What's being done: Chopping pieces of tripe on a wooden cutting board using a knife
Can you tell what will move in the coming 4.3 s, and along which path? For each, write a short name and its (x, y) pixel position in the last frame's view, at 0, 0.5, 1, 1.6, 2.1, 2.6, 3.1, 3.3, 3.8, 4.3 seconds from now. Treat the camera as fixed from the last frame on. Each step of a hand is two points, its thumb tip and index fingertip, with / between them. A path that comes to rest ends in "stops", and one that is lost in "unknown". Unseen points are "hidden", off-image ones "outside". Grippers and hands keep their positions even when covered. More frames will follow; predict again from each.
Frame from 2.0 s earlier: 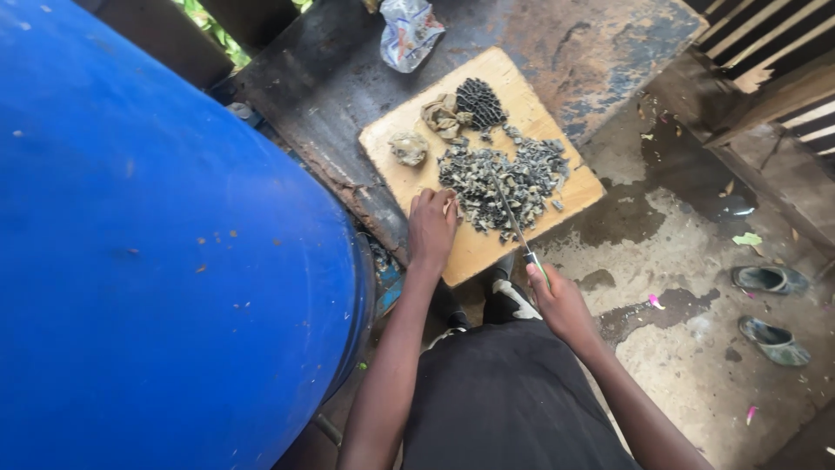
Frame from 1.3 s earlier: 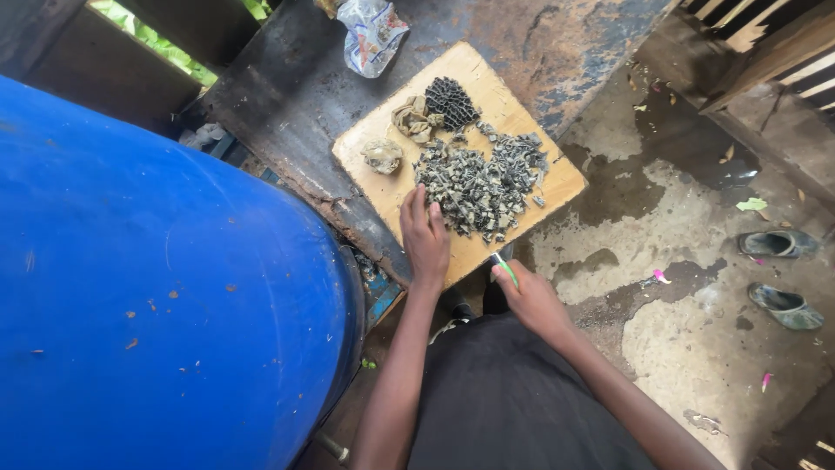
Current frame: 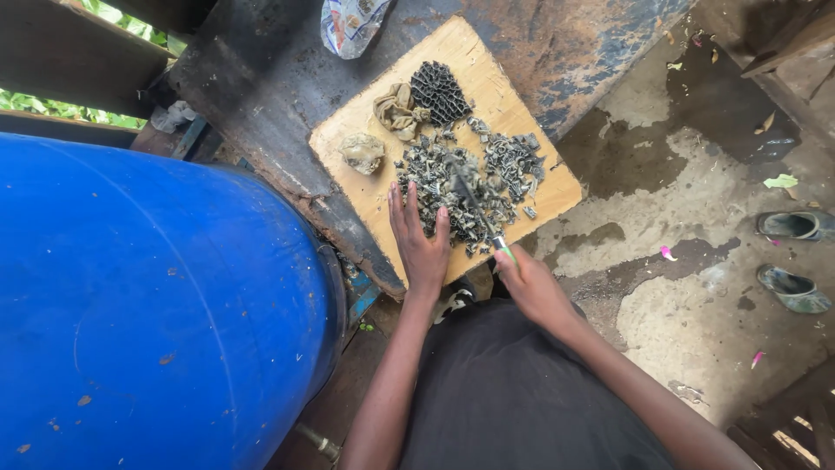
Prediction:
knife with green handle: (485, 222) (508, 209) (507, 208) (511, 212) (492, 242) (490, 205) (482, 217) (469, 226) (490, 216) (500, 213)
left hand: (442, 209)/(410, 181) (437, 209)/(422, 183) (456, 192)/(449, 179) (422, 203)/(420, 187) (401, 214)/(399, 193) (399, 220)/(395, 196) (392, 222)/(386, 193) (391, 221)/(385, 192) (387, 222)/(382, 193) (392, 211)/(388, 182)
right hand: (496, 256)/(498, 270) (527, 250)/(523, 267) (528, 247)/(522, 265) (531, 251)/(530, 271) (505, 267)/(506, 283) (506, 245)/(500, 264) (498, 250)/(495, 269) (493, 261)/(496, 278) (516, 255)/(509, 274) (523, 251)/(511, 272)

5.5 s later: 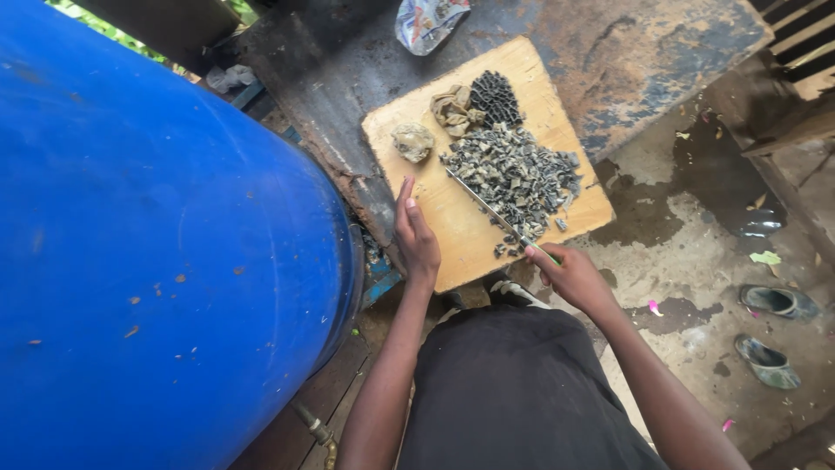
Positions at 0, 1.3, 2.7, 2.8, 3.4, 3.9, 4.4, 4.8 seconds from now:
knife with green handle: (502, 222) (581, 223) (507, 205) (510, 196) (522, 225) (510, 244) (479, 273) (472, 271)
pile of chopped tripe: (514, 180) (527, 172) (527, 172) (525, 166) (522, 168) (518, 173) stops
large dark honeycomb tripe piece: (496, 99) (510, 95) (442, 221) (442, 222) (442, 245) (467, 245) (469, 252) (469, 243)
left hand: (412, 200)/(413, 177) (511, 99)/(500, 62) (451, 226)/(437, 228) (453, 227)/(438, 228) (459, 245)/(445, 249) (457, 243)/(439, 238) (464, 268)/(451, 243) (460, 261)/(460, 252)
right hand: (530, 250)/(530, 270) (609, 223)/(607, 226) (531, 221)/(529, 247) (537, 218)/(534, 244) (554, 249)/(551, 271) (538, 275)/(531, 295) (503, 319)/(496, 332) (484, 310)/(489, 324)

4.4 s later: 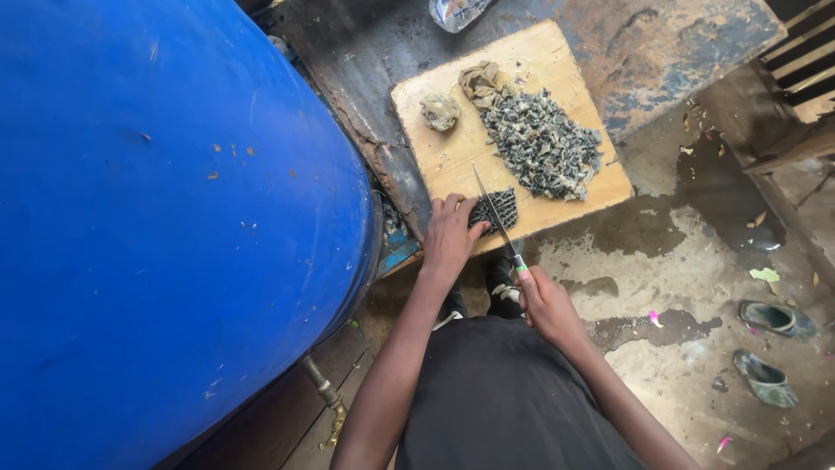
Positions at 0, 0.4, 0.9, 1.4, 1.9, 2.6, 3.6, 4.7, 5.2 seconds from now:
knife with green handle: (502, 228) (495, 228) (487, 221) (495, 239) (535, 238) (496, 253) (481, 226) (481, 245) (497, 252)
large dark honeycomb tripe piece: (492, 211) (490, 206) (484, 200) (451, 170) (460, 145) stops
small dark honeycomb tripe piece: hidden hidden hidden (493, 200) (501, 201) (478, 223) (463, 225) (461, 219) (459, 217)
left hand: (486, 226)/(475, 202) (481, 222)/(481, 214) (474, 215)/(475, 211) (459, 177)/(451, 169) (501, 218)/(499, 193) (474, 222)/(470, 216) (462, 217)/(460, 212) (454, 216)/(454, 215) (454, 214)/(444, 212)
right hand: (524, 273)/(516, 288) (506, 265)/(508, 282) (501, 258)/(507, 275) (511, 282)/(516, 302) (551, 285)/(539, 303) (511, 299)/(516, 314) (490, 266)/(506, 277) (493, 282)/(507, 298) (512, 302)/(526, 313)

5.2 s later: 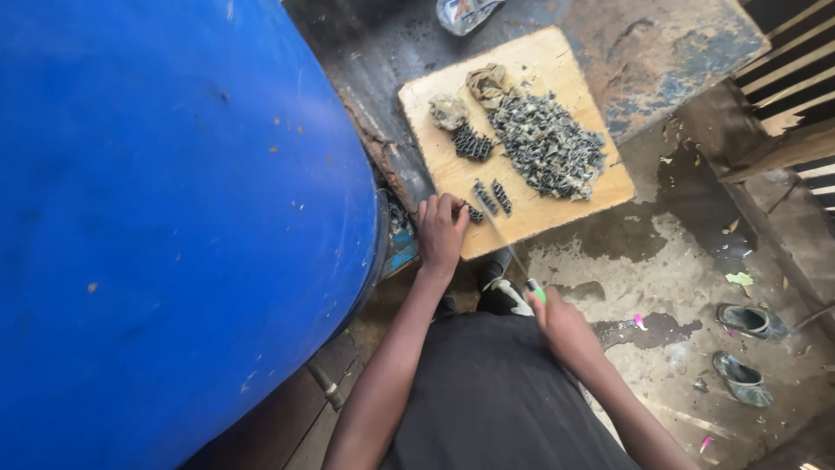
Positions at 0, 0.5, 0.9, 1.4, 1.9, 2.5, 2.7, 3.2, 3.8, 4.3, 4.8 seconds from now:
knife with green handle: (509, 248) (500, 240) (494, 240) (488, 234) (532, 246) (532, 273) (518, 278) (534, 230) (501, 261) (517, 240) (497, 235)
small dark honeycomb tripe piece: (472, 213) (471, 208) (472, 211) (478, 205) (490, 208) (490, 208) (490, 208) (484, 210) (470, 207) (479, 214) (482, 215)
dark honeycomb tripe strip: (501, 197) (501, 197) (501, 197) (501, 197) (501, 197) (517, 181) (509, 168) hidden hidden hidden hidden
left hand: (466, 210)/(457, 207) (467, 209)/(459, 198) (472, 219)/(461, 205) (471, 216)/(464, 211) (485, 178)/(494, 161) (488, 183)/(490, 177) (485, 178)/(489, 165) (488, 220)/(482, 209) (462, 171)/(455, 168) (481, 220)/(475, 214) (478, 221)/(476, 217)
right hand: (526, 296)/(538, 309) (515, 282)/(522, 298) (511, 281)/(517, 297) (497, 271)/(509, 283) (539, 289)/(534, 309) (546, 308)/(536, 328) (544, 314)/(538, 336) (550, 264)/(538, 282) (520, 293)/(515, 310) (529, 274)/(518, 289) (520, 276)/(512, 293)

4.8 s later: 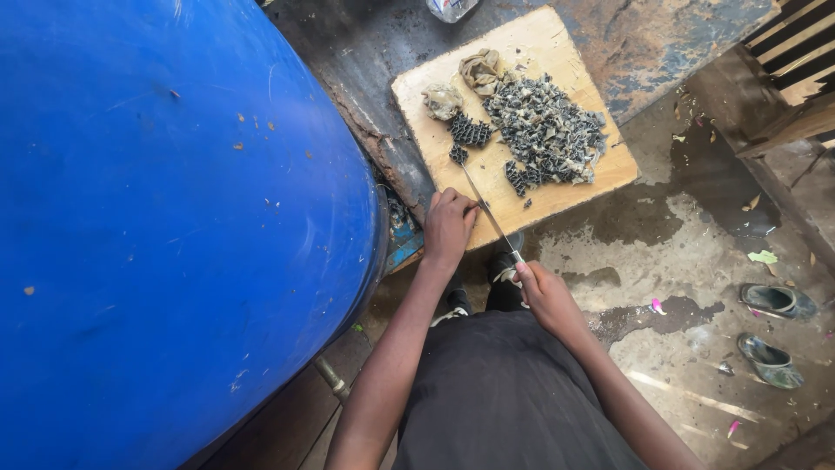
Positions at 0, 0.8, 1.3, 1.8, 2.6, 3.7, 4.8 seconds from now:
knife with green handle: (496, 225) (498, 226) (518, 226) (503, 236) (488, 218) (503, 237) (478, 217)
small dark honeycomb tripe piece: (480, 205) (478, 201) (473, 203) (475, 203) (471, 198) (470, 203) (464, 202)
right hand: (521, 265)/(514, 283) (515, 263)/(524, 282) (540, 265)/(543, 289) (524, 275)/(538, 292) (510, 256)/(525, 275) (521, 271)/(537, 290) (500, 250)/(513, 267)

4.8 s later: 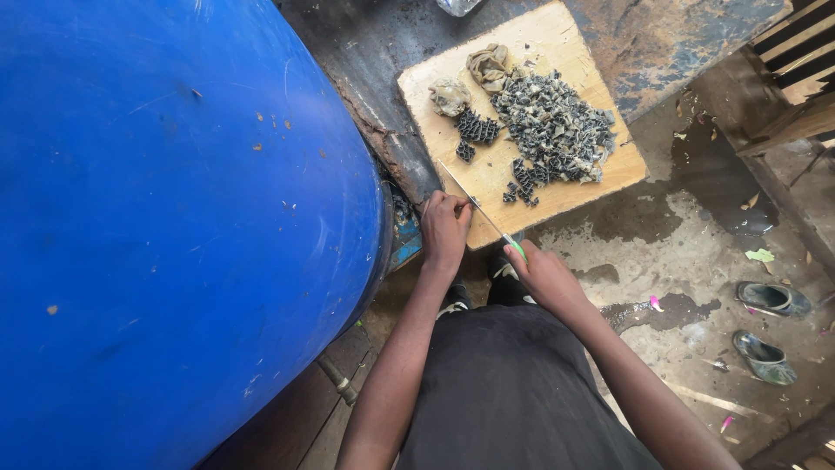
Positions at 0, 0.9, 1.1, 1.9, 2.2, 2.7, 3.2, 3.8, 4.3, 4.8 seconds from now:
knife with green handle: (485, 217) (553, 237) (573, 253) (552, 224) (524, 225) (529, 242) (511, 231) (515, 227) (530, 238) (528, 239)
dark honeycomb tripe strip: hidden hidden hidden (489, 184) (491, 205) (491, 198) (490, 207) (489, 203) stops
left hand: (469, 209)/(466, 204) (510, 173)/(527, 160) (514, 176)/(514, 170) (484, 190)/(485, 184) (487, 216)/(483, 207) (487, 201)/(484, 200) (490, 211)/(488, 204) (485, 213)/(486, 206) stops
right hand: (508, 250)/(520, 267) (583, 284)/(579, 308) (602, 290)/(598, 316) (573, 258)/(570, 282) (547, 261)/(548, 283) (546, 282)/(556, 295) (529, 266)/(536, 286) (537, 266)/(543, 290) (548, 276)/(553, 299) (547, 275)/(553, 296)

